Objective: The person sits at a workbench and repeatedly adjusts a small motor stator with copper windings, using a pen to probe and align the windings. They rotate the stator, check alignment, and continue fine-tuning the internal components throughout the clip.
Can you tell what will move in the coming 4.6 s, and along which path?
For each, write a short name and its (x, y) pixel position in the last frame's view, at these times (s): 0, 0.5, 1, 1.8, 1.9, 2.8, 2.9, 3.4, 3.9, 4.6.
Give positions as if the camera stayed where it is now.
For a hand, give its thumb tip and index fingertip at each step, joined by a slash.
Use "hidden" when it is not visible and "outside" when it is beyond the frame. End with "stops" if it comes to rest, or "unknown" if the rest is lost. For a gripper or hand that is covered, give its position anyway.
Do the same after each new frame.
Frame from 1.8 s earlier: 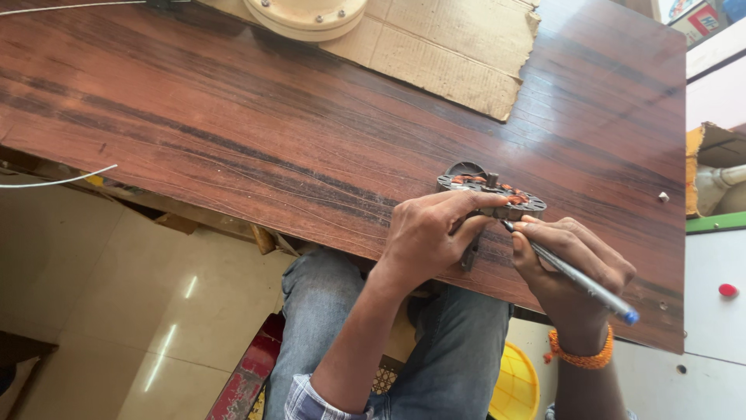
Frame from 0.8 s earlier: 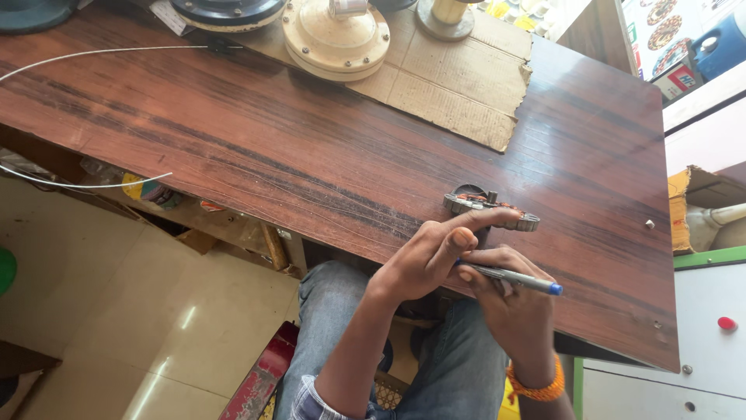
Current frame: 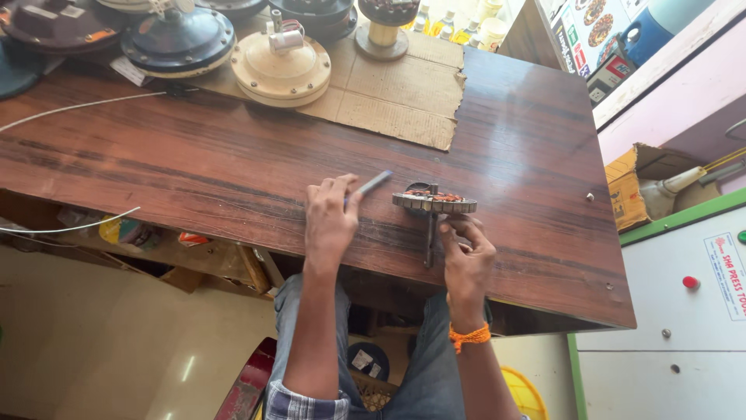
blue and silver pen: (366, 189) (371, 216) stops
left hand: (356, 193)/(352, 176) (444, 240)/(457, 223) (432, 223)/(435, 215) (439, 224)/(436, 204) (452, 224)/(453, 183) (430, 220)/(445, 194) (428, 221)/(443, 195) (436, 257)/(442, 247) (437, 239)/(432, 237) (437, 231)/(439, 212)
right hand: (444, 225)/(442, 222) (463, 264)/(461, 262) (450, 203)/(450, 198) (452, 177)/(451, 170) (461, 179)/(464, 175) (446, 232)/(443, 228) (443, 237)/(439, 233) (455, 271)/(450, 257) (445, 208)/(453, 204) (455, 173)/(461, 171)

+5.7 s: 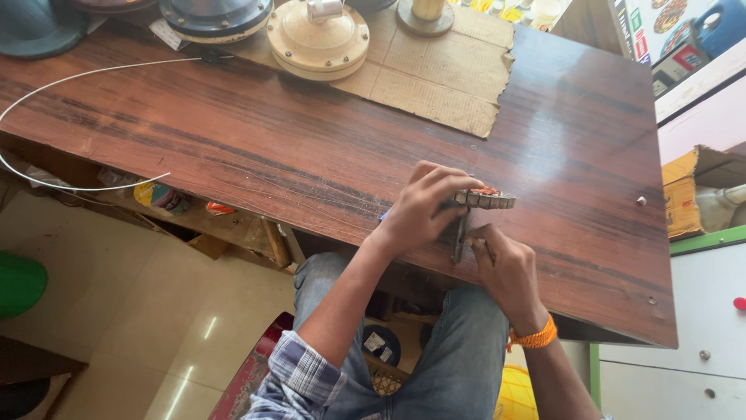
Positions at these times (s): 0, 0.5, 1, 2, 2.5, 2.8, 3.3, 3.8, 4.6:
motor stator with copper windings: (478, 198) (470, 196) (460, 194) (473, 201) (473, 200) (461, 195) (461, 195) (459, 198) (465, 201)
left hand: (463, 211)/(478, 183) (472, 238)/(474, 236) (463, 220)/(458, 221) (473, 214)/(484, 186) (468, 215)/(486, 178) (466, 246)/(471, 240) (459, 223)/(456, 226) (452, 209)/(445, 212) (468, 212)/(482, 184)
right hand: (471, 239)/(473, 235) (521, 268)/(526, 259) (474, 171)/(478, 167) (525, 204)/(523, 197) (469, 247)/(466, 244) (488, 268)/(483, 258) (477, 185)/(477, 177) (497, 162)/(501, 155) (501, 230)/(501, 226)

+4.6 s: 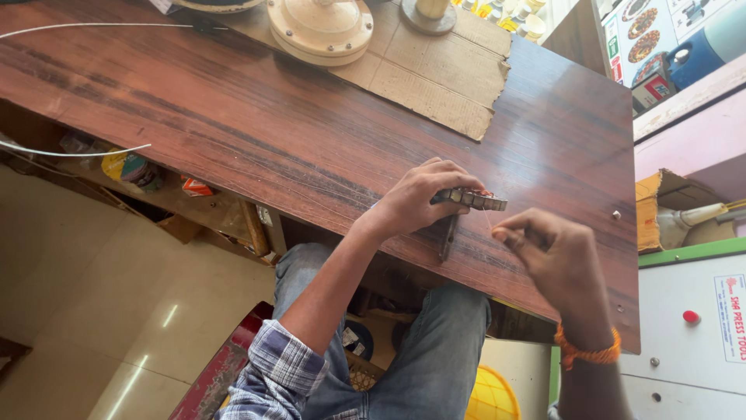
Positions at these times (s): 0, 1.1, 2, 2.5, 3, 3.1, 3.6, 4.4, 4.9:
left hand: (465, 211)/(482, 184) (457, 236)/(455, 227) (476, 221)/(485, 179) (466, 215)/(485, 188) (460, 203)/(483, 181) (456, 199)/(480, 172) (452, 229)/(444, 225) (453, 199)/(445, 200) (465, 206)/(480, 160)
right hand: (498, 231)/(498, 226) (501, 238)/(505, 233) (515, 168)/(521, 164) (518, 220)/(517, 217) (455, 254)/(455, 251) (455, 255)/(454, 252) (493, 258)/(493, 249) (490, 166)/(495, 162) (541, 162)/(546, 161)

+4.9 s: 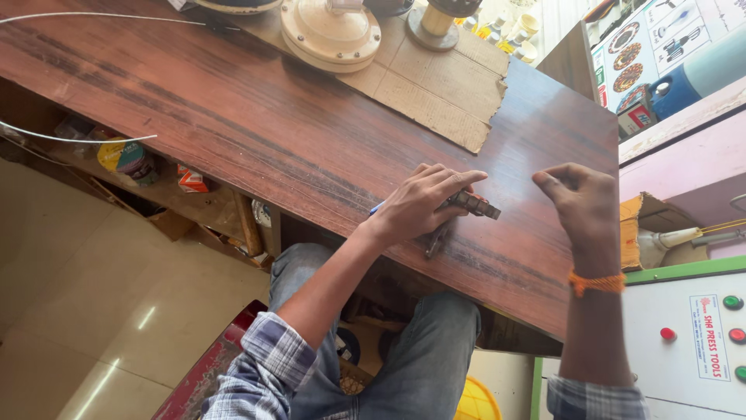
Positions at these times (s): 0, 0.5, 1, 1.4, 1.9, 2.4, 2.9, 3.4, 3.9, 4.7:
left hand: (465, 213)/(481, 168) (459, 213)/(480, 192) (459, 211)/(486, 179) (440, 252)/(457, 241) (447, 225)/(443, 226) (445, 209)/(442, 207) (465, 213)/(487, 163) (466, 209)/(479, 191) (444, 247)/(467, 235) (447, 216)/(445, 213)
right hand: (537, 174)/(541, 174) (470, 244)/(471, 240) (454, 261)/(449, 256) (472, 286)/(467, 275) (477, 182)/(479, 179) (490, 172)/(494, 168) (541, 200)/(543, 201) (445, 254)/(443, 250) (476, 302)/(472, 294) (469, 173)/(476, 169)

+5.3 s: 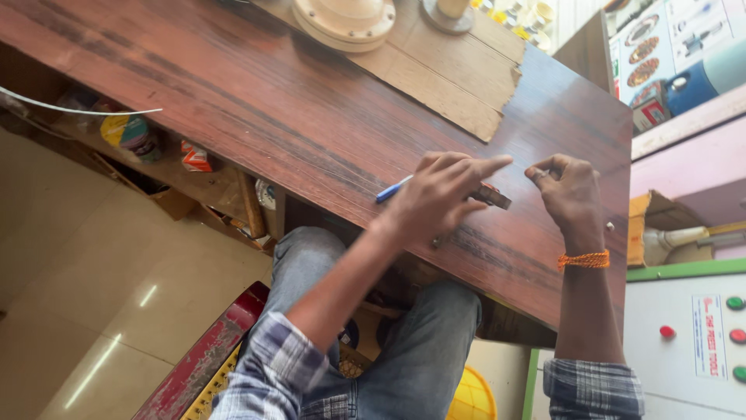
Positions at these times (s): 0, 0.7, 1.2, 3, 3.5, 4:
motor stator with copper windings: (483, 192) (476, 189) (481, 188) (501, 190) (479, 191) (455, 192)
left hand: (487, 211)/(505, 157) (468, 199)/(493, 178) (475, 199)/(496, 176) (482, 203)/(499, 173) unknown
right hand: (531, 170)/(536, 171) (500, 222)/(500, 219) (456, 258)/(450, 255) (496, 225)/(486, 229) unknown

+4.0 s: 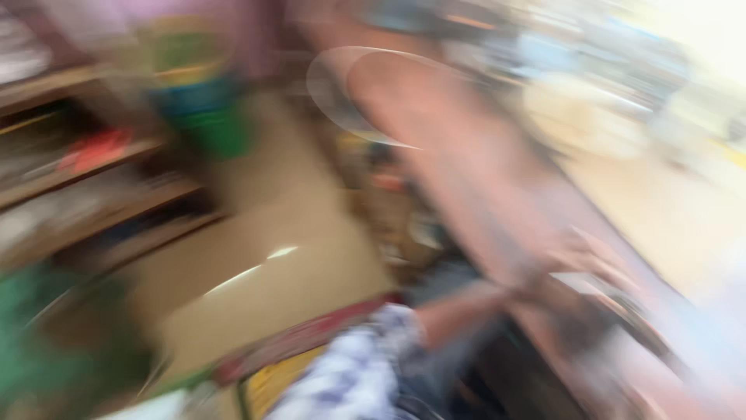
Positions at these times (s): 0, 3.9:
left hand: (603, 285)/(600, 278) (597, 238)/(594, 260)
right hand: (632, 394)/(628, 393) outside

